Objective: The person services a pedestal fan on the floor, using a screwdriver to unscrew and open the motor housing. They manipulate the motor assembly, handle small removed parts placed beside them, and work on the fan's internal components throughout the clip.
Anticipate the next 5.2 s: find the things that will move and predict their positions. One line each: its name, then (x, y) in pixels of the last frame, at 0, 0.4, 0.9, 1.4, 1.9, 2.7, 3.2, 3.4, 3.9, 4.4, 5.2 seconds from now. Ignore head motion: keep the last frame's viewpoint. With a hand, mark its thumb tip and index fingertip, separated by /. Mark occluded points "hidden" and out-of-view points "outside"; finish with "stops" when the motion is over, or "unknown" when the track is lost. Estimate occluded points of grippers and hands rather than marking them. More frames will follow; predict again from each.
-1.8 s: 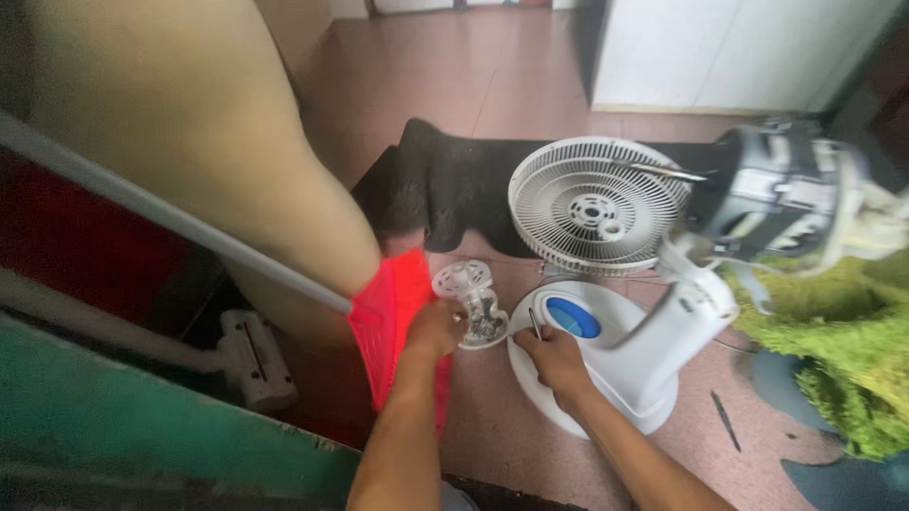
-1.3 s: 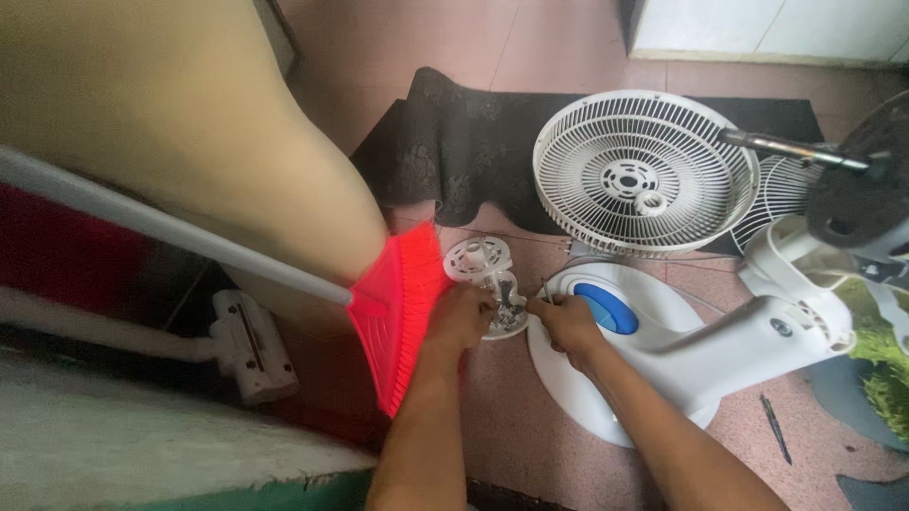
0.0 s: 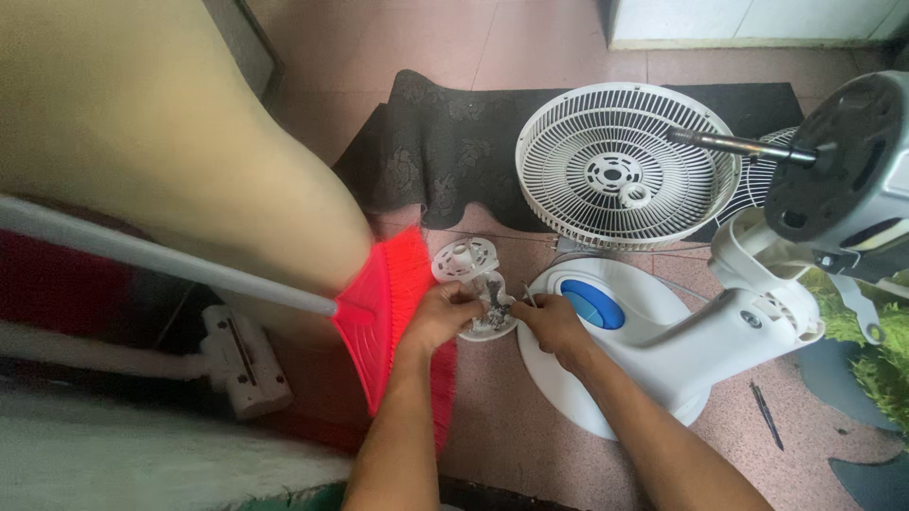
metal screwdriver with dark handle: (530, 298) (532, 297) (524, 300) (510, 310) (505, 308) (503, 299) (506, 291) (507, 290) (510, 288) (517, 292) (515, 305)
left hand: (489, 306)/(486, 302) (486, 286)/(492, 284) (482, 285)/(486, 281) (484, 285)/(481, 285) (484, 287)/(477, 288) (485, 279)/(489, 279) (481, 265)/(486, 265) (487, 262)/(491, 261) (491, 262)/(494, 259) (494, 282)/(493, 279) (499, 277)/(500, 277)
right hand: (506, 303)/(512, 318) (508, 305)/(514, 316) (503, 312)/(511, 317) (498, 321)/(502, 316) (501, 317)/(501, 307) (494, 307)/(498, 298) (495, 301)/(503, 280) (496, 296)/(504, 280) (499, 295)/(502, 280) (505, 296)/(514, 289) (505, 313)/(506, 297)

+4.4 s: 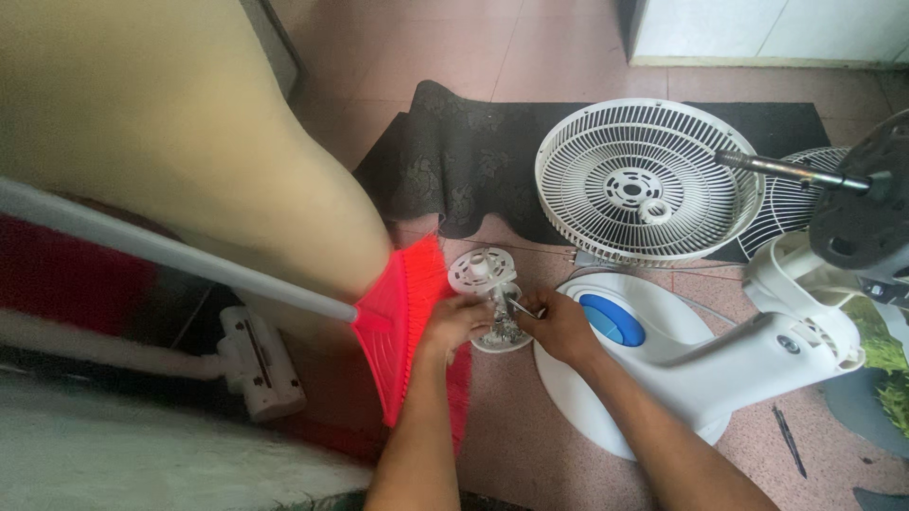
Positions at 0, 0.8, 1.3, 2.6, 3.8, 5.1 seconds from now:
metal screwdriver with dark handle: (523, 308) (521, 323) (527, 317) (583, 263) (640, 351) (800, 236)
gray fan motor with white gearbox: (872, 203) (872, 203) (872, 203) (872, 203) (872, 203) (753, 155)
left hand: (498, 298)/(496, 294) (504, 291)/(504, 291) (511, 284)/(509, 285) (557, 243)/(558, 257) (598, 333)/(599, 328) (695, 230)/(583, 160)
right hand: (510, 312)/(519, 305) (510, 332)/(511, 314) (515, 323)/(518, 311) (564, 267)/(566, 248) (628, 363)/(625, 335) (765, 240)/(781, 210)

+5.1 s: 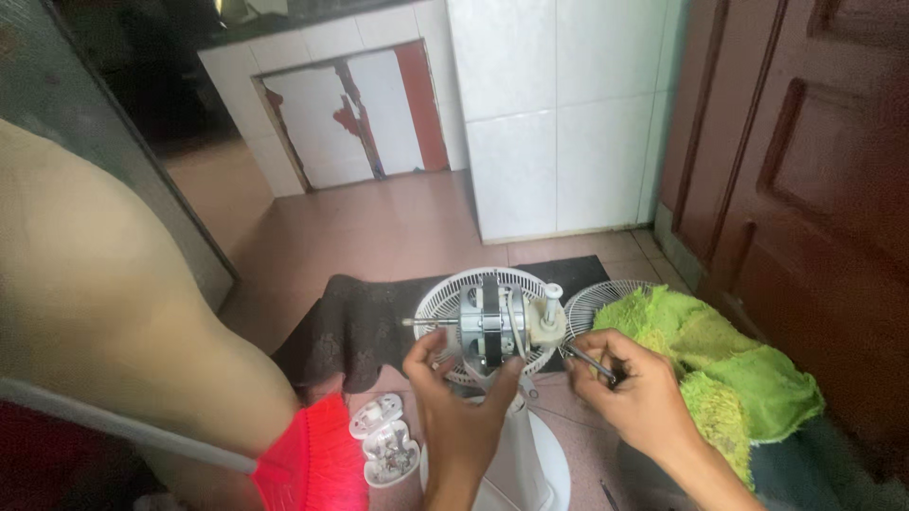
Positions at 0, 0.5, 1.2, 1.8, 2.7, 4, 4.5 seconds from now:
metal screwdriver with dark handle: (591, 362) (573, 367) (553, 377) (536, 421) (525, 403) hidden hidden
left hand: (516, 370)/(438, 333) (506, 348)/(453, 315) (476, 374)/(472, 359) (490, 382)/(486, 365) (501, 382)/(495, 368) (507, 382)/(503, 369) (519, 388)/(503, 372)
right hand: (572, 369)/(575, 346) (556, 371)/(558, 345) (537, 387)/(540, 363) (521, 420)/(522, 386) (524, 401)/(522, 368) (529, 387)/(530, 373) (533, 392)/(527, 373)

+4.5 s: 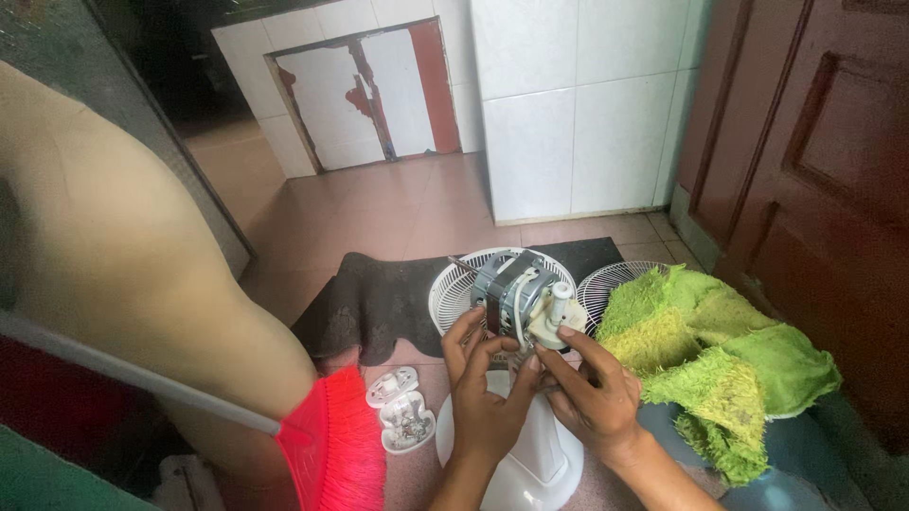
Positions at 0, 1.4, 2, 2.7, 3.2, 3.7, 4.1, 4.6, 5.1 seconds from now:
metal screwdriver with dark handle: hidden (565, 363) (574, 361) (570, 362) (574, 363) (588, 357) (603, 358) (603, 372) (595, 359)
left hand: (534, 364)/(518, 348) (521, 360)/(512, 350) (515, 363)/(509, 342) (518, 358)/(513, 340) (517, 355)/(511, 340) (525, 349)/(473, 302) (535, 351)/(470, 282) (533, 349)/(480, 289) (541, 346)/(491, 304)
right hand: (547, 368)/(542, 349) (546, 361)/(554, 310) (550, 360)/(545, 311) (549, 358)/(549, 309) (549, 359)/(552, 311) (561, 356)/(561, 303) (584, 378)/(595, 304) (602, 390)/(584, 365) (591, 375)/(593, 363)

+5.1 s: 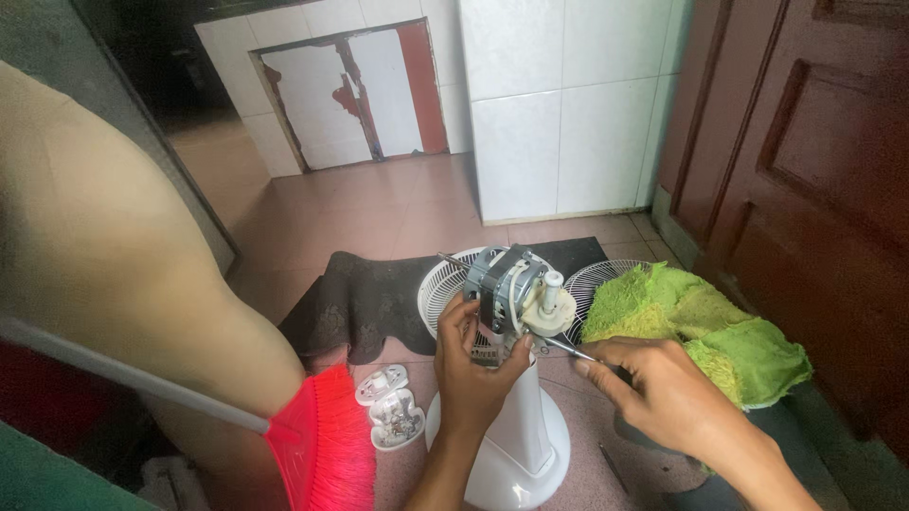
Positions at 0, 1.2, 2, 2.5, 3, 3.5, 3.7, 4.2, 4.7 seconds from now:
metal screwdriver with dark handle: (578, 353) (566, 349) (566, 349) (566, 343) (570, 345) (588, 351) (575, 341) (584, 344) (573, 336)
left hand: (526, 341)/(478, 301) (525, 342)/(473, 304) (529, 346)/(461, 291) (530, 343)/(472, 292) (533, 341)/(475, 289) (537, 339)/(479, 288) stops
right hand: (575, 369)/(577, 358) (568, 365)/(569, 358) (567, 362)/(571, 365) (576, 361)/(585, 348) (587, 371)/(598, 355) (584, 366)/(591, 354) (594, 365)/(601, 348) (590, 361)/(595, 349) (589, 357)/(587, 338)

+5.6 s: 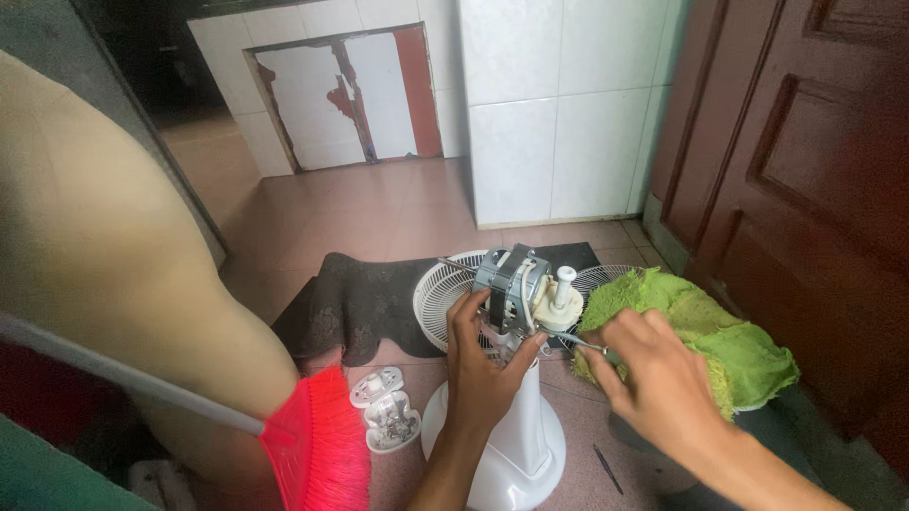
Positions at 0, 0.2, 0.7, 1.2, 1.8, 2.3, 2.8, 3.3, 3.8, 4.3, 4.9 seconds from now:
right hand: (593, 362)/(594, 350) (582, 361)/(581, 342) (583, 359)/(594, 352) (579, 354)/(578, 342) (581, 361)/(584, 354) (578, 356)/(580, 351) (578, 358)/(581, 358) (581, 361)/(577, 349) (574, 359)/(579, 350) (573, 364)/(573, 370) (575, 364)/(583, 356)

